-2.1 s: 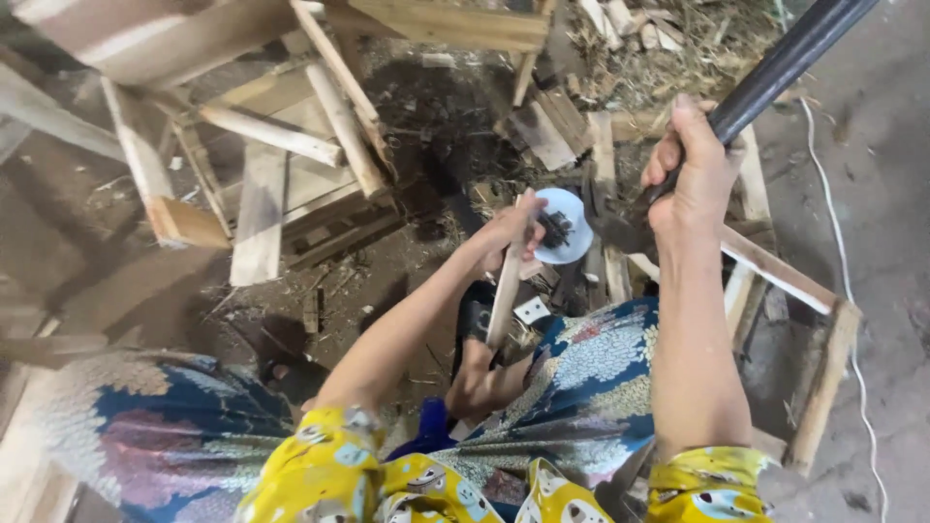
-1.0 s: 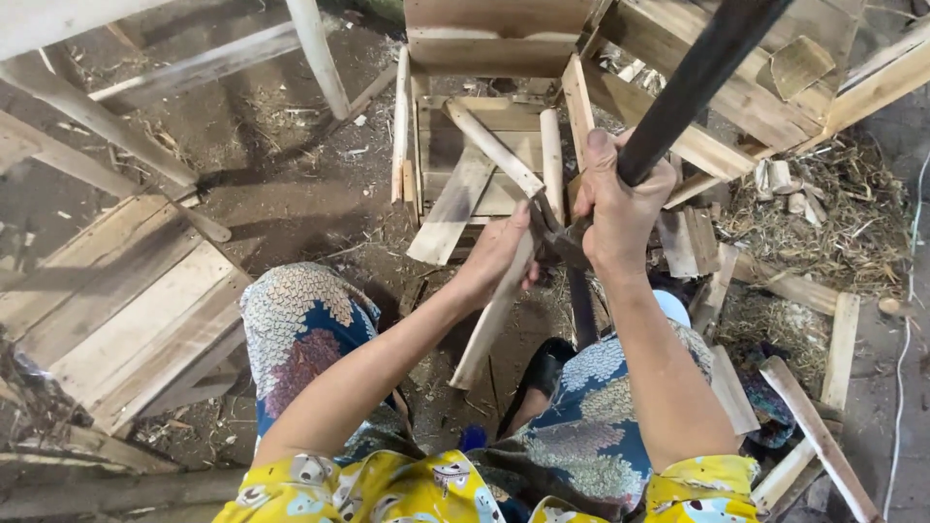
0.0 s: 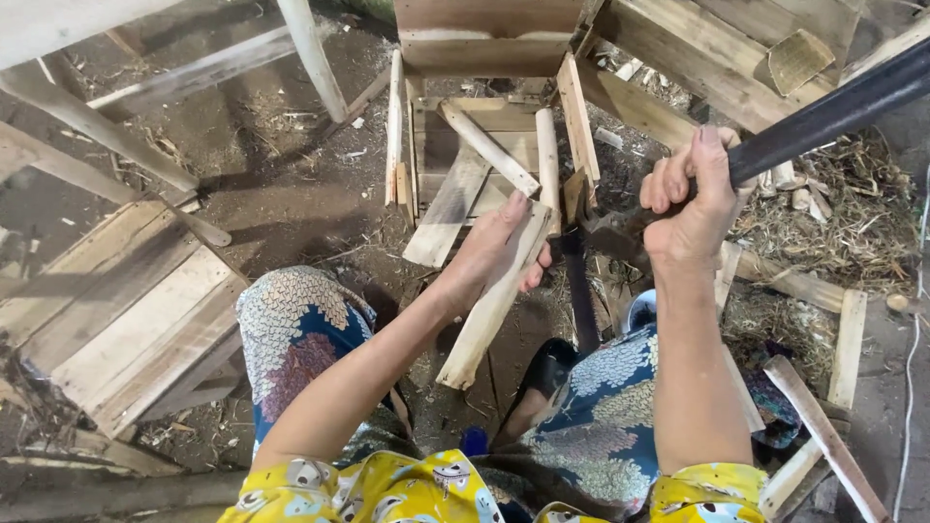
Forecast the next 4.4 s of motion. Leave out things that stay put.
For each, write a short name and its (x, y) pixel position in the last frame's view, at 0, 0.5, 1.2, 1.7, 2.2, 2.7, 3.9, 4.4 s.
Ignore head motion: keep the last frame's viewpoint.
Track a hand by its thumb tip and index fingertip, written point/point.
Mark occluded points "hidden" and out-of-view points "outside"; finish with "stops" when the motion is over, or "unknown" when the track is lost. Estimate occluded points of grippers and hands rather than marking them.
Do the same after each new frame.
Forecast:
claw hammer with black handle: (756, 155) (767, 163) (760, 162) (721, 161) (648, 141) (719, 149) (581, 130) (582, 126)
short pale wooden slat: (494, 296) (495, 301) (495, 297) (494, 294) (498, 309) (521, 323) (492, 259) (499, 267)
left hand: (520, 191)/(547, 234) (517, 184)/(545, 225) (517, 188)/(532, 205) (525, 192)/(531, 211) (523, 202)/(530, 226) (531, 225)/(546, 220) (521, 187)/(528, 182) (521, 209)/(529, 175)
right hand: (720, 132)/(704, 170) (733, 140)/(715, 182) (721, 143)/(707, 179) (658, 153)/(659, 184) (578, 160)/(590, 186) (681, 119)/(653, 171) (529, 185)/(526, 168) (536, 184)/(529, 172)

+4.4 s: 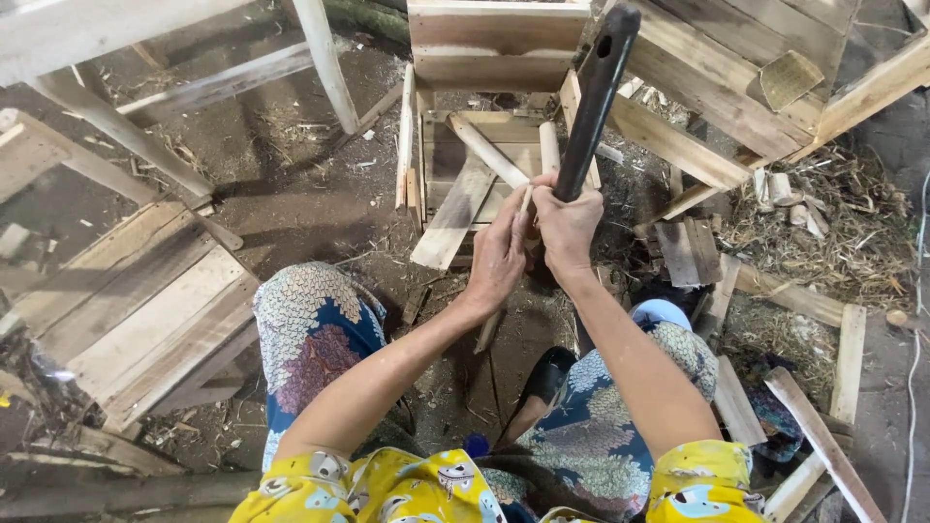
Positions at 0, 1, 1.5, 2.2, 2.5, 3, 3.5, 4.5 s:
claw hammer with black handle: (584, 138) (610, 161) (574, 176) (559, 233) (518, 235) (482, 214) (485, 209) (512, 240)
short pale wooden slat: (504, 269) (490, 255) (461, 203) (359, 211) (358, 204) (351, 208) (354, 208) (464, 240)
left hand: (527, 214)/(534, 182) (494, 176)/(510, 185) (484, 177)/(470, 127) (412, 198)/(405, 170) (409, 200)/(407, 168) (405, 204)/(405, 172) (407, 203)/(408, 167) (472, 182)/(504, 168)
right hand: (541, 192)/(533, 180) (564, 167)/(553, 177) (529, 187)/(527, 175) (539, 211)/(538, 184) (502, 217)/(493, 215) (463, 201)/(457, 207) (465, 195)/(462, 198) (541, 163)/(525, 147)

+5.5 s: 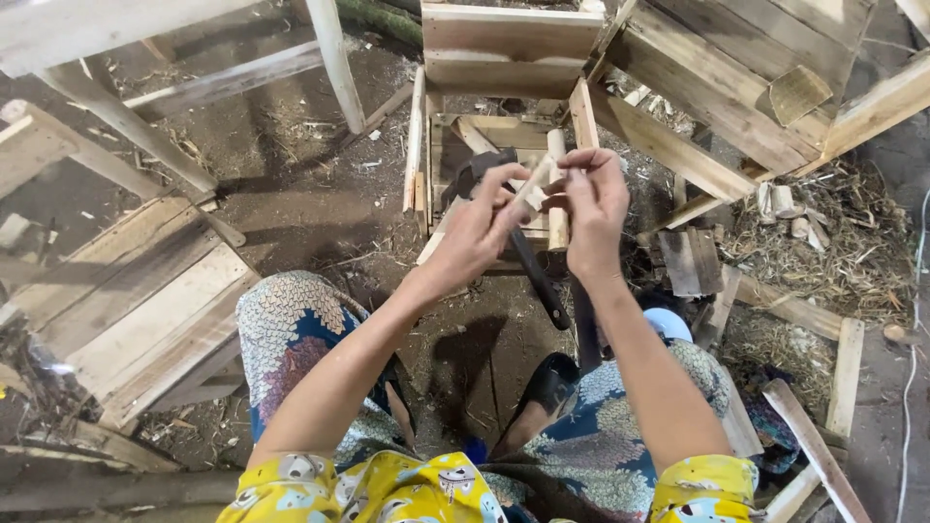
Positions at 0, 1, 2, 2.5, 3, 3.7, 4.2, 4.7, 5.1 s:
claw hammer with black handle: (520, 244) (520, 244) (510, 218) (528, 218) (510, 219) (501, 214) (508, 213) (497, 227) (496, 235)
short pale wooden slat: (484, 215) (462, 232) (416, 214) (368, 206) (366, 214) (374, 218) (373, 219) (390, 221) (421, 231)
left hand: (521, 203)/(528, 174) (499, 218)/(515, 167) (465, 194)/(463, 172) (430, 197)/(426, 171) (428, 194)/(426, 167) (438, 195)/(427, 180) (438, 188)/(433, 185) (443, 173)/(437, 186) (440, 162)/(458, 181)
right hand: (568, 170)/(561, 163) (536, 179)/(544, 182) (511, 244)/(520, 214) (507, 215)/(512, 228) (505, 209)/(497, 231) (501, 205)/(493, 229) (501, 220)/(514, 228) (488, 237)/(506, 228) (485, 247)/(505, 236)

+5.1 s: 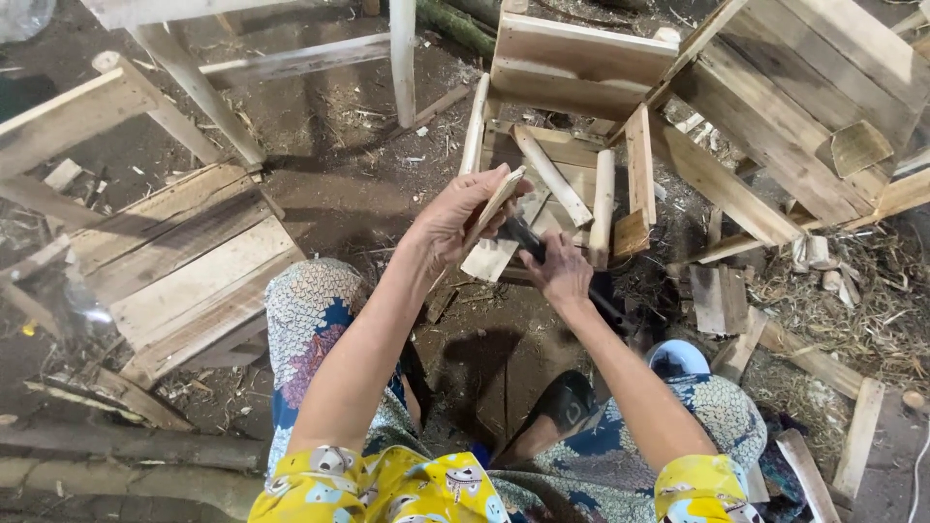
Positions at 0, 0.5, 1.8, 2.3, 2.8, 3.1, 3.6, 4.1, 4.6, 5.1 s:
short pale wooden slat: (477, 230) (499, 231) (483, 248) (453, 246) (447, 243) (443, 234) (447, 238) (444, 241) (478, 235) (483, 217)
left hand: (507, 165)/(519, 186) (515, 180)/(532, 174) (515, 185)/(522, 179) (521, 207)/(521, 211) (503, 232)/(508, 204) (497, 230)/(500, 201) (501, 229)/(503, 205) (496, 230)/(500, 202) (533, 220)/(526, 194) (527, 199)/(525, 174)
right hand: (522, 254)/(542, 246) (526, 256)/(541, 244) (523, 260)/(539, 245) (538, 206)/(541, 195) (523, 199)/(523, 199) (530, 193)/(531, 196) (531, 190)/(533, 201) (519, 199)/(523, 209) (542, 184)/(538, 185) (525, 200)/(527, 195)

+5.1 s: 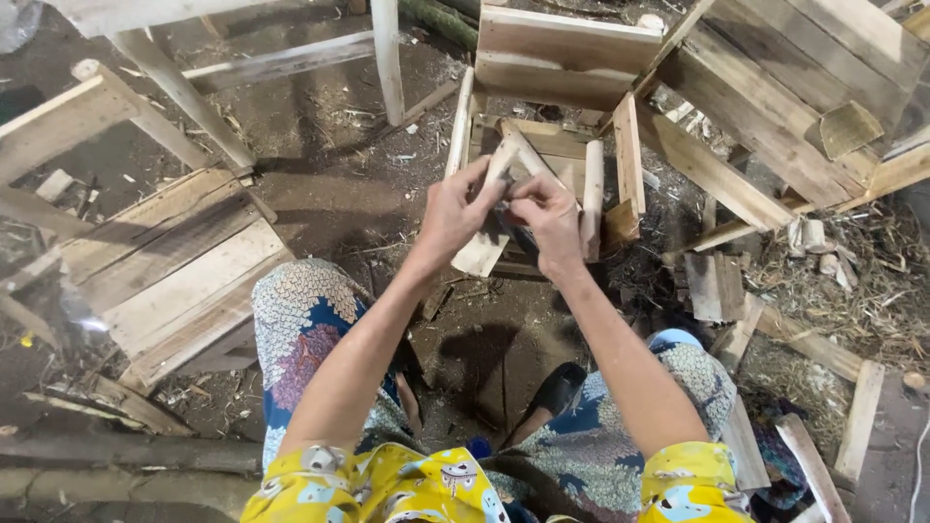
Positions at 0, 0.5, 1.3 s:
claw hammer with black handle: (523, 240) (513, 234) (563, 195)
short pale wooden slat: (472, 211) (464, 231) (456, 236)
left hand: (515, 191)/(513, 167) (480, 179)/(490, 163) (467, 176)/(475, 153)
right hand: (514, 193)/(516, 188) (505, 242)/(516, 217) (541, 172)/(542, 162)

